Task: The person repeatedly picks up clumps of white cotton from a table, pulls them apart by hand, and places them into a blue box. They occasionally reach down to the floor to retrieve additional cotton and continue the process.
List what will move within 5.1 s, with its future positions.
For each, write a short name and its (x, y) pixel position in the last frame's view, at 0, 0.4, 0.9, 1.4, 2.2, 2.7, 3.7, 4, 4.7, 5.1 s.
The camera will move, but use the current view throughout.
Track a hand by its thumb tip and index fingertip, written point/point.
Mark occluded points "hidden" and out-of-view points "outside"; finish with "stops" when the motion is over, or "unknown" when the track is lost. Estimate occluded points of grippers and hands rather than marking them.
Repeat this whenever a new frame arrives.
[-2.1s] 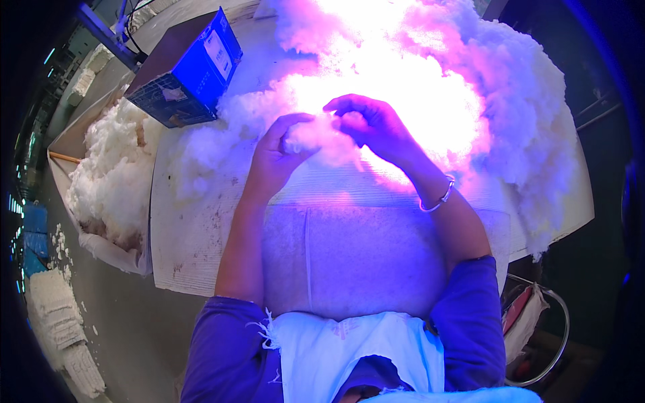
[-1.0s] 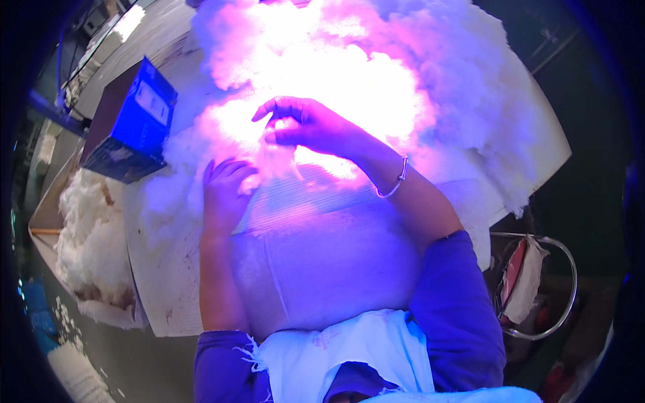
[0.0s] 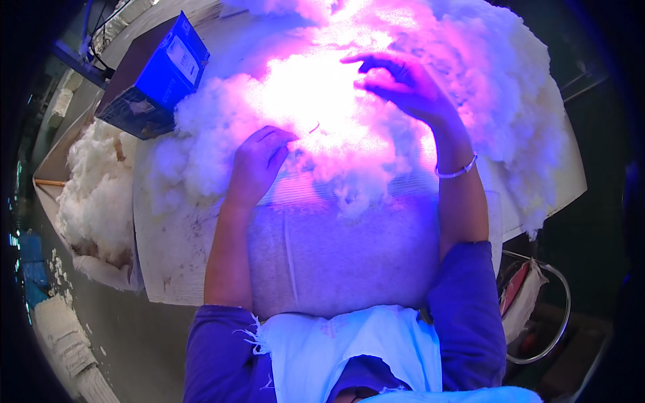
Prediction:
clump of white cotton: (322, 121) (303, 141) (317, 133) (323, 121) (283, 141) (323, 119) (333, 122) (345, 120) (311, 119) (315, 113)
left hand: (285, 149)/(291, 137) (294, 148)/(294, 133) (299, 155)/(301, 141) (275, 129)/(268, 118) (265, 126)/(263, 108) (288, 134)/(281, 119) (296, 144)/(297, 126) (317, 145)/(311, 117) (268, 136)/(273, 123) (269, 125)/(275, 116)
right hand: (357, 93)/(344, 72) (311, 139)/(308, 130) (327, 101)/(317, 82) (367, 54)/(365, 50) (295, 127)/(286, 114) (371, 71)/(366, 58) outside (370, 65)/(369, 48) (355, 107)/(352, 77) (364, 92)/(366, 71)

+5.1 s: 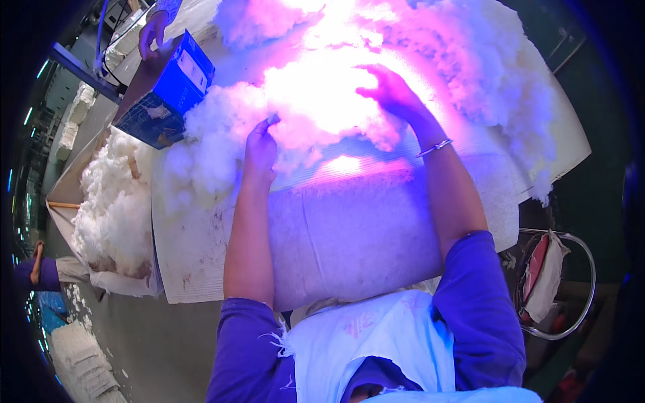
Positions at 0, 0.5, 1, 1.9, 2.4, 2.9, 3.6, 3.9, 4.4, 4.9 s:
clump of white cotton: (317, 106) (294, 120) (314, 113) (318, 107) (309, 110) (316, 112) (327, 105) (330, 118) (344, 104) (321, 109)
left hand: (277, 122)/(281, 115) (275, 122)/(281, 112) (311, 125)/(307, 112) (283, 120)/(281, 112) (290, 117)/(274, 98) (323, 131)/(307, 96) (315, 146)/(333, 132) (319, 145)/(335, 134) (317, 132)/(305, 119) (292, 130)/(296, 123)
right hand: (358, 79)/(358, 62) (316, 140)/(313, 135) (332, 106)/(324, 101) (360, 104)/(350, 97) (337, 103)/(341, 99) (334, 123)/(330, 115) (359, 83)/(351, 67) (346, 120)/(338, 109) (379, 52)/(372, 46) (372, 110)/(361, 92)

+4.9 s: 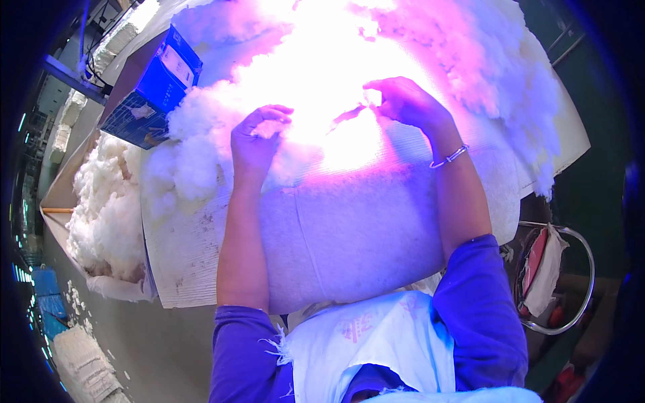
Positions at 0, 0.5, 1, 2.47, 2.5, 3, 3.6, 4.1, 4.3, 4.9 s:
clump of white cotton: (312, 101) (315, 102) (314, 113) (307, 118) (307, 121) (305, 101) (326, 112) (300, 114) (307, 118) (308, 119)
left hand: (281, 124)/(285, 117) (293, 154)/(305, 149) (290, 135)/(289, 119) (302, 143)/(301, 112) (299, 143)/(297, 114) (267, 119)/(269, 117) (312, 139)/(317, 107) (297, 123)/(287, 114) (308, 124)/(298, 111) (307, 131)/(299, 117)
right hand: (367, 101)/(355, 82) (353, 99)/(352, 94) (350, 108)/(335, 95) (331, 129)/(322, 123) (334, 118)/(323, 109) (356, 77)/(342, 50) (341, 101)/(343, 107) (330, 121)/(313, 101) (315, 113)/(306, 107) (321, 115)/(310, 104)

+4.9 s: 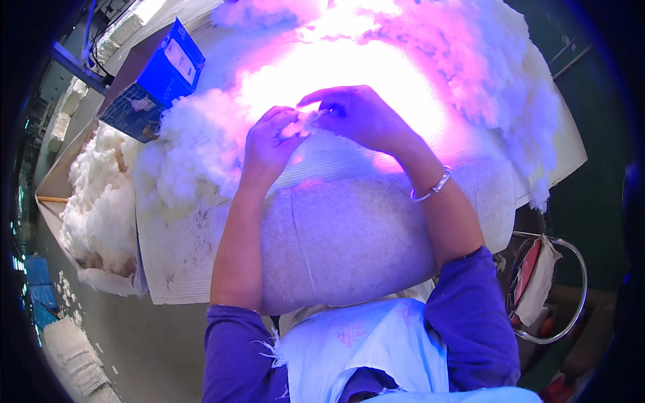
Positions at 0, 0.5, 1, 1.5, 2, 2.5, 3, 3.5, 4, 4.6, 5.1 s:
clump of white cotton: (307, 121) (307, 121) (319, 110) (298, 121) (311, 116) (305, 122) (315, 126) (323, 110) (299, 125) (322, 107) (298, 125)
left hand: (306, 132)/(299, 118) (293, 117)/(282, 107) (303, 124)/(296, 109) (287, 114)/(282, 105) (304, 123)/(296, 112) (286, 115)/(280, 99) (311, 133)/(310, 108) (305, 126)/(297, 110) (277, 109)/(277, 102) (292, 126)/(293, 103) (264, 114)/(263, 100)
right hand: (321, 117)/(311, 106) (339, 117)/(327, 105) (345, 79)/(341, 75) (317, 114)/(305, 99) (350, 101)/(342, 89) (345, 147)/(332, 146) (326, 115)/(314, 107) (341, 76)/(331, 72) (324, 112)/(317, 100) (354, 76)/(348, 68) (346, 121)/(325, 96)

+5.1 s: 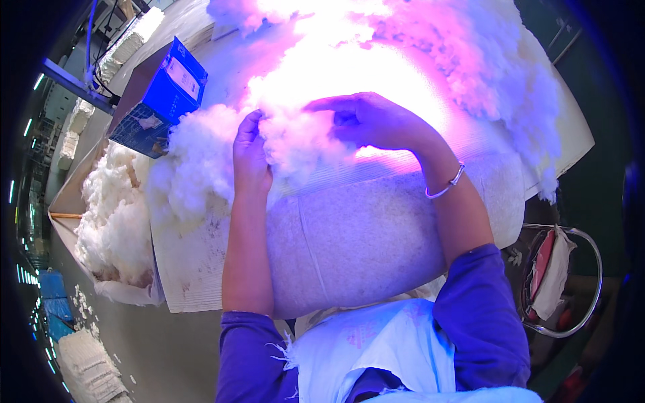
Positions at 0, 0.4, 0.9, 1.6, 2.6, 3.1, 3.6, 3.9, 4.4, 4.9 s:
clump of white cotton: (300, 133) (312, 113) (307, 107) (304, 113) (293, 119) (304, 109) (297, 107) (292, 112) (291, 115) (304, 105)
left hand: (267, 124)/(265, 111) (270, 123)/(267, 109) (251, 130)/(252, 112) (248, 121)/(250, 110) (258, 115)/(255, 107) (265, 123)/(264, 116) (255, 126)/(252, 116) (259, 126)/(258, 115) (257, 127)/(258, 116) (288, 126)/(265, 92)
right hand: (346, 126)/(324, 103) (371, 91)/(352, 73) (387, 93)/(371, 71) (353, 99)/(341, 72) (321, 138)/(310, 125) (366, 113)/(348, 87) (349, 117)/(333, 95) (319, 138)/(306, 111) (318, 131)/(316, 125) (348, 99)/(335, 98)

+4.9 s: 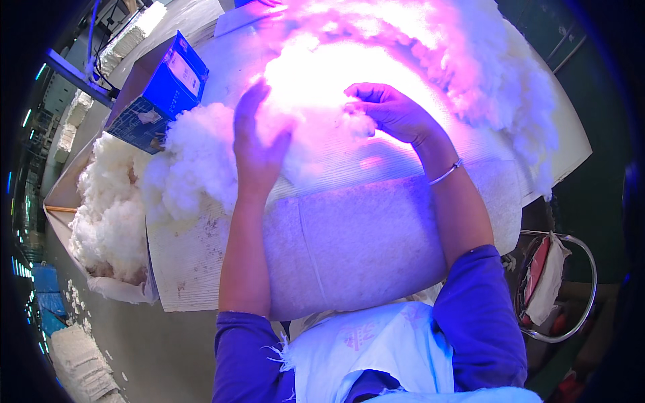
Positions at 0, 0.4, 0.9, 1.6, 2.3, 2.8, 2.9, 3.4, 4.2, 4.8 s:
clump of white cotton: (307, 106) (310, 119) (308, 117) (308, 118) (321, 108) (296, 112) (299, 113) (297, 119) (312, 127) (305, 129)
left hand: (290, 126)/(269, 91) (301, 144)/(300, 126) (293, 123)/(288, 124) (294, 134)/(291, 117) (296, 138)/(291, 119) (265, 130)/(258, 118) (271, 127)/(265, 112) (261, 125)/(255, 117) (323, 144)/(316, 121) (302, 126)/(287, 108)
right hand: (352, 101)/(339, 100) (350, 113)/(334, 103) (350, 121)/(341, 106) (337, 124)/(329, 114) (396, 64)/(388, 52) (346, 116)/(343, 104) (343, 118)/(337, 106) (357, 102)/(346, 74) (270, 41)/(261, 29) (213, 64)/(212, 57)

